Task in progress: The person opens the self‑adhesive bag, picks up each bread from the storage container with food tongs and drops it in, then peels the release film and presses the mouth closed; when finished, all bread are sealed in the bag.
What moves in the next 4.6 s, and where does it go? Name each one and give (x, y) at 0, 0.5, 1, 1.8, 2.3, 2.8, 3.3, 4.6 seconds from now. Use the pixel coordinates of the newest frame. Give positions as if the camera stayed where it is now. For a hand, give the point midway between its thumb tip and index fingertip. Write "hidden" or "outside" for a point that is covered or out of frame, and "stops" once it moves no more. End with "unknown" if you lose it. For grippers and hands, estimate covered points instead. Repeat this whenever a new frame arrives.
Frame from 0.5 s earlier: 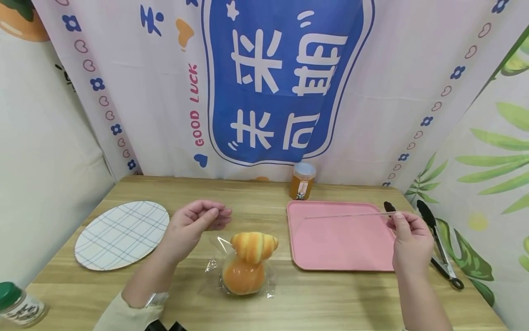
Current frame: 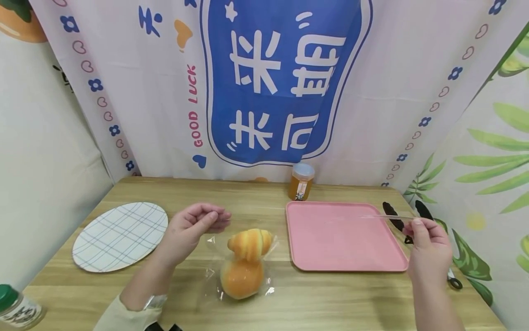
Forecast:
clear plastic bag with two breads: (246, 257) (243, 257) (243, 257) (243, 257) (242, 258) (254, 245) (258, 243) (263, 244)
thin clear release film strip: (376, 217) (373, 261) (364, 285) (351, 288) stops
left hand: (215, 213) (215, 212) (217, 211) (218, 211) (215, 213) (212, 199) (219, 200) (219, 208)
right hand: (405, 217) (406, 250) (393, 282) (348, 240) (271, 211) (280, 204) (285, 201) (293, 208)

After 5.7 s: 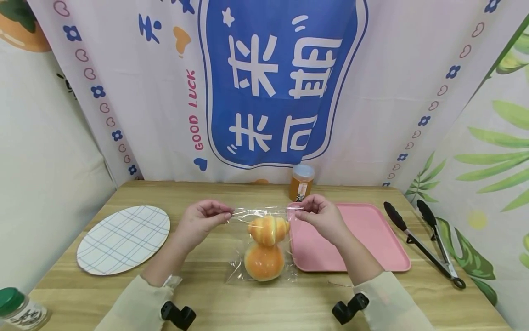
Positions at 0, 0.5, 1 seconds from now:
left hand: (224, 214) (223, 209) (236, 221)

